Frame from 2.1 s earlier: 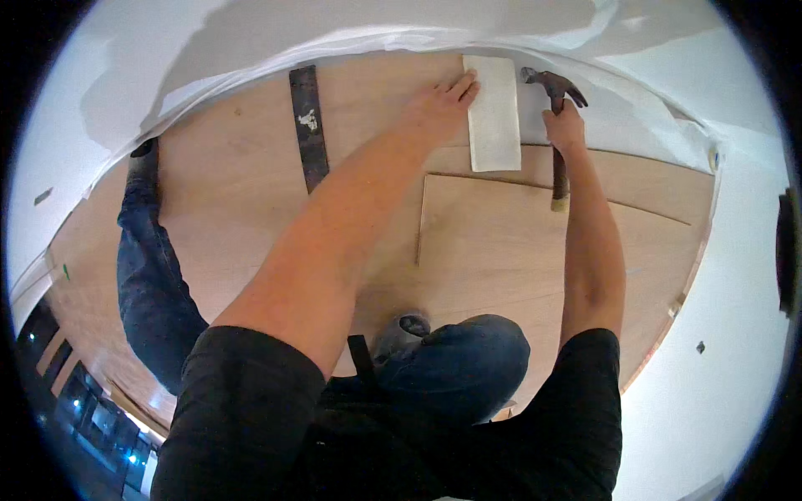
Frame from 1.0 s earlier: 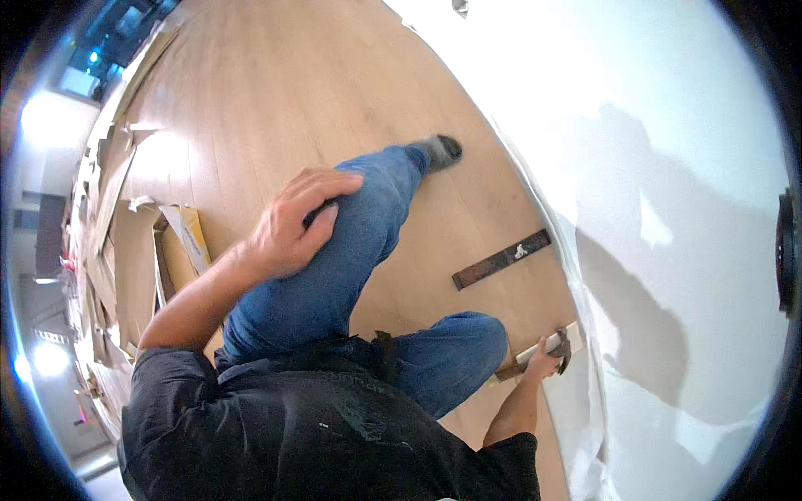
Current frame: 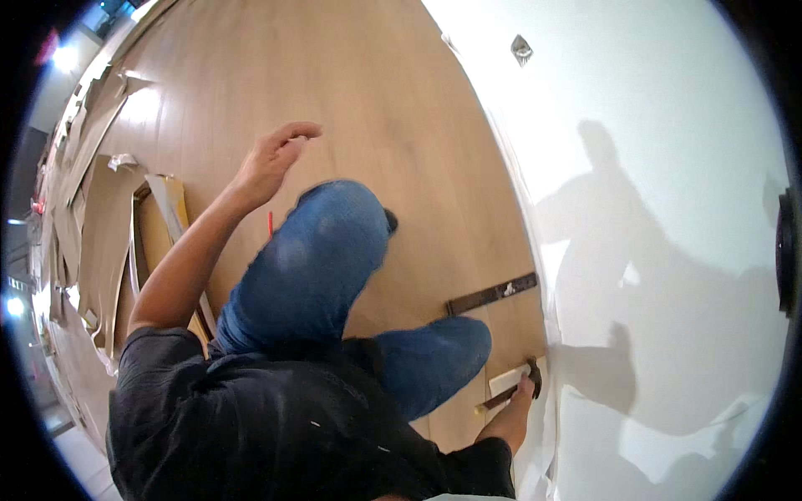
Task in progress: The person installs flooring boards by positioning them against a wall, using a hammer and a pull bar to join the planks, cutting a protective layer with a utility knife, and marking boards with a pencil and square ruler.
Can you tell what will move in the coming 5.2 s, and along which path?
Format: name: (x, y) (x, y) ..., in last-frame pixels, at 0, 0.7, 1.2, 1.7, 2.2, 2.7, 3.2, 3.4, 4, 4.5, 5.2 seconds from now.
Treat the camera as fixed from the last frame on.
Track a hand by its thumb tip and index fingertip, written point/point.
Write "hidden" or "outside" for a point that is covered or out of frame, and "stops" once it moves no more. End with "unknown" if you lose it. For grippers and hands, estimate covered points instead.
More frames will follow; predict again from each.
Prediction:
claw hammer: (514, 391) (527, 426) (511, 384) (481, 409) (502, 399) (503, 417) (502, 395) (505, 401) (489, 382) (443, 405) hidden
white tapping block: (508, 381) (508, 381) (508, 381) (508, 381) (519, 376) (518, 376) (519, 369) (517, 373) (509, 370) (455, 392) hidden
left hand: (301, 140)/(316, 132) (348, 144)/(350, 126) (345, 139)/(345, 120) (485, 254)/(492, 266) (512, 342)/(525, 352) (507, 345)/(522, 354) (503, 337)/(521, 347) (503, 341)/(522, 350) (427, 376)/(425, 373) (436, 146)/(442, 140) (392, 154)/(397, 160)
right hand: (524, 370)/(523, 372) (511, 428)/(518, 434) (503, 385)/(504, 388) (487, 400)/(484, 404) (512, 389)/(511, 393) (516, 402)/(516, 406) (512, 382)/(512, 385) (514, 387)/(512, 393) (480, 376)/(494, 385) (429, 395)/(438, 402) (488, 162)/(497, 174)

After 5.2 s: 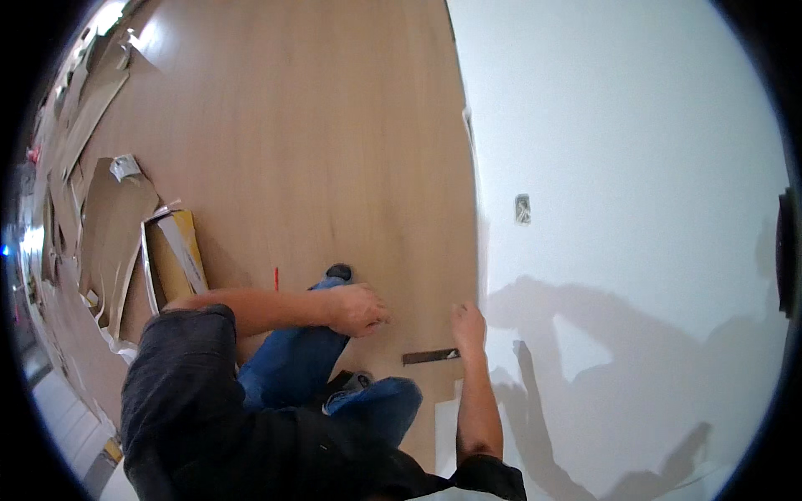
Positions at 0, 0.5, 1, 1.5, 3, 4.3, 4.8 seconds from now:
left hand: (375, 327)/(379, 323) (218, 262)/(223, 255) (246, 212)/(253, 211) outside unknown
right hand: (454, 305)/(460, 309) (476, 311)/(479, 314) outside outside unknown

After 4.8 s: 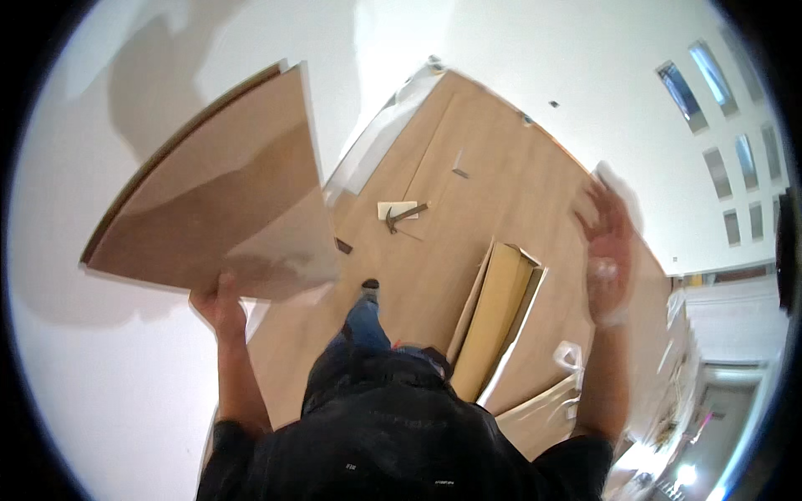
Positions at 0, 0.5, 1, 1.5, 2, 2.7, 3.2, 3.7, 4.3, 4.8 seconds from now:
wooden flooring board: (232, 200) (413, 128) (416, 113) (387, 104) (405, 122) stops
left hand: (233, 274)/(232, 266) (437, 129)/(431, 130) (440, 107)/(430, 108) (408, 107)/(398, 109) (414, 170)/(399, 170) (490, 373)/(486, 379) (513, 308)/(507, 312) (440, 341)/(438, 341) (375, 425)/(368, 423) (314, 469)/(316, 467)
right hand: (575, 292)/(593, 216) (527, 315)/(527, 315) (557, 252)/(555, 255) (535, 252)/(535, 254) (532, 187)/(531, 190) (501, 198)/(500, 199) (456, 225)/(452, 224) (424, 261)/(422, 259) (321, 358)/(323, 348) (258, 424)/(265, 413)

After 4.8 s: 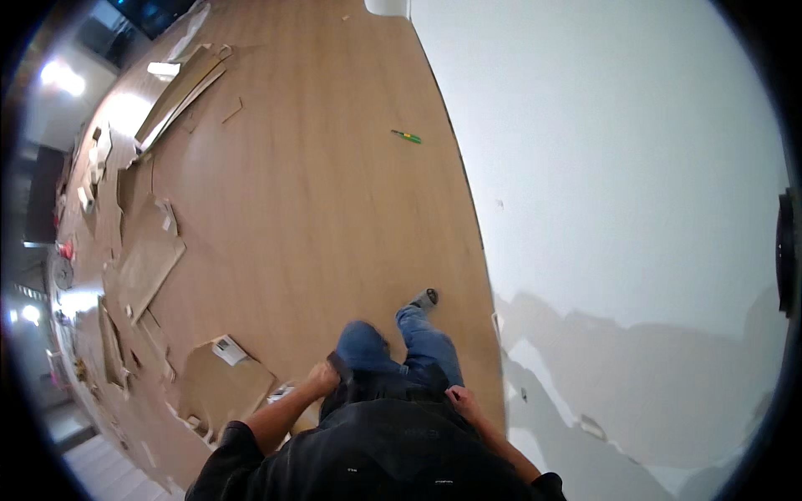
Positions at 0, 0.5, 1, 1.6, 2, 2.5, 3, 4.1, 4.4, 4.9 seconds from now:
green utility knife: (407, 137) (407, 137) (402, 138) (454, 270) (467, 323) (483, 286) (483, 261) (467, 317) (461, 320) (461, 320)
white foam underlay strip: hidden hidden hidden (503, 314) (503, 314) (492, 285) (491, 290) (491, 285) (489, 278) (480, 258)
left hand: (336, 379)/(336, 379) (377, 228)/(379, 230) (410, 152)/(410, 146) (432, 273)/(442, 280) (476, 241)/(476, 238) (476, 238)/(475, 234) (478, 241)/(476, 238) (477, 242)/(474, 238) (476, 244)/(476, 241) (472, 247)/(473, 245)
right hand: (445, 390)/(449, 399) (407, 380)/(401, 390) (413, 313)/(408, 318) (451, 265)/(441, 257) (463, 322)/(462, 320) (477, 298)/(483, 289) (478, 272)/(481, 260) (473, 323)/(481, 316) (480, 284)/(490, 284) (476, 270)/(484, 267)

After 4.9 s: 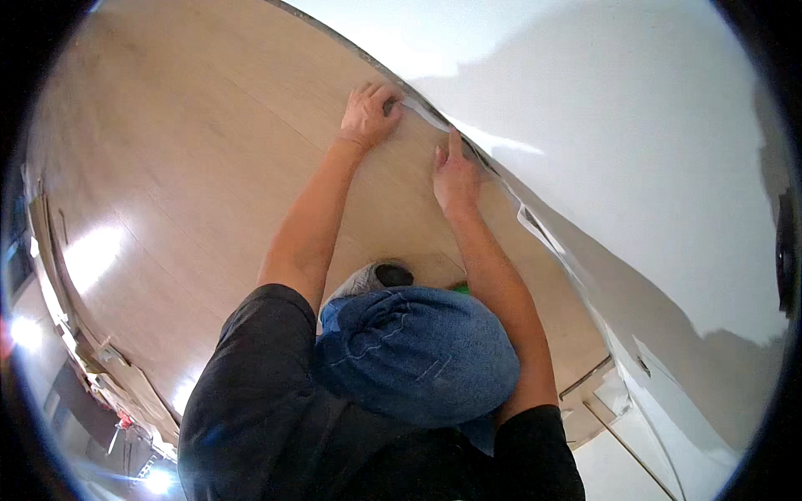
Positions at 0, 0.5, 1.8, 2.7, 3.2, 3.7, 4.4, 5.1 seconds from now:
white foam underlay strip: (432, 119) (431, 114) (546, 272) (543, 296) (571, 333) (578, 361) (581, 364) (584, 362)
left hand: (397, 105)/(397, 98) (403, 107)/(405, 96) (494, 206)/(504, 197) (499, 230)/(515, 215) (498, 222)/(521, 206) (491, 214)/(523, 196) (552, 346)/(569, 318) (559, 303)/(575, 288)
right hand: (440, 151)/(455, 132) (444, 139)/(444, 128) (534, 301)/(551, 290) (516, 251)/(529, 233) (543, 299)/(551, 293) (571, 335)/(576, 333) (566, 360)/(576, 356) (558, 417)/(564, 416)

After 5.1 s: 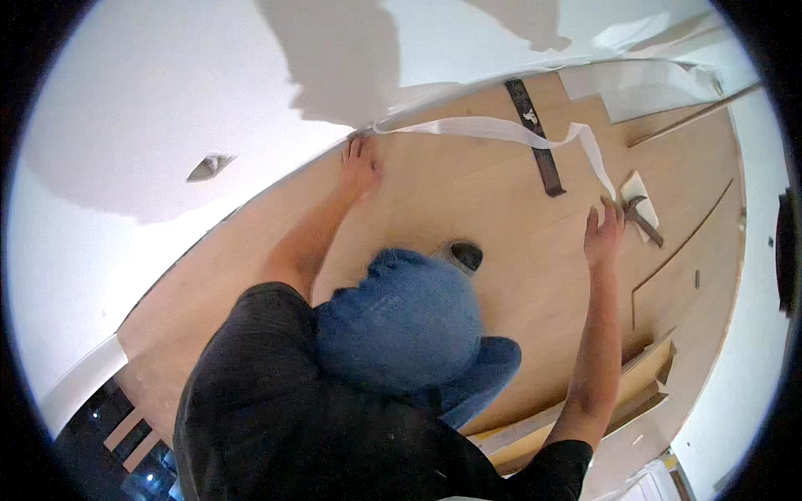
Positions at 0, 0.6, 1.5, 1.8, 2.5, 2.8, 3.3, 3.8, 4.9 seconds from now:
black metal pull bar: (536, 138) (524, 113) (554, 211) (554, 211) (554, 211) (554, 211) (554, 211) (554, 211) (554, 196)
white foam underlay strip: (508, 130) (508, 130) (491, 137) (575, 98) (605, 83) (609, 93) (640, 130) (677, 173) hidden
left hand: (376, 165)/(366, 141) (375, 175)/(362, 152) (380, 151)/(371, 135) (379, 152)/(372, 134) (366, 157)/(358, 141) (364, 157)/(356, 140) (368, 156)/(359, 141) (369, 157)/(361, 139) (287, 276)/(270, 269)
right hand: (592, 211)/(603, 198) (511, 118)/(530, 106) (421, 134)/(416, 124) (571, 104)/(581, 102) (539, 98)/(541, 78) (524, 94)/(521, 80) (641, 106)/(643, 105) (703, 246)/(702, 242) (563, 222)/(570, 192)

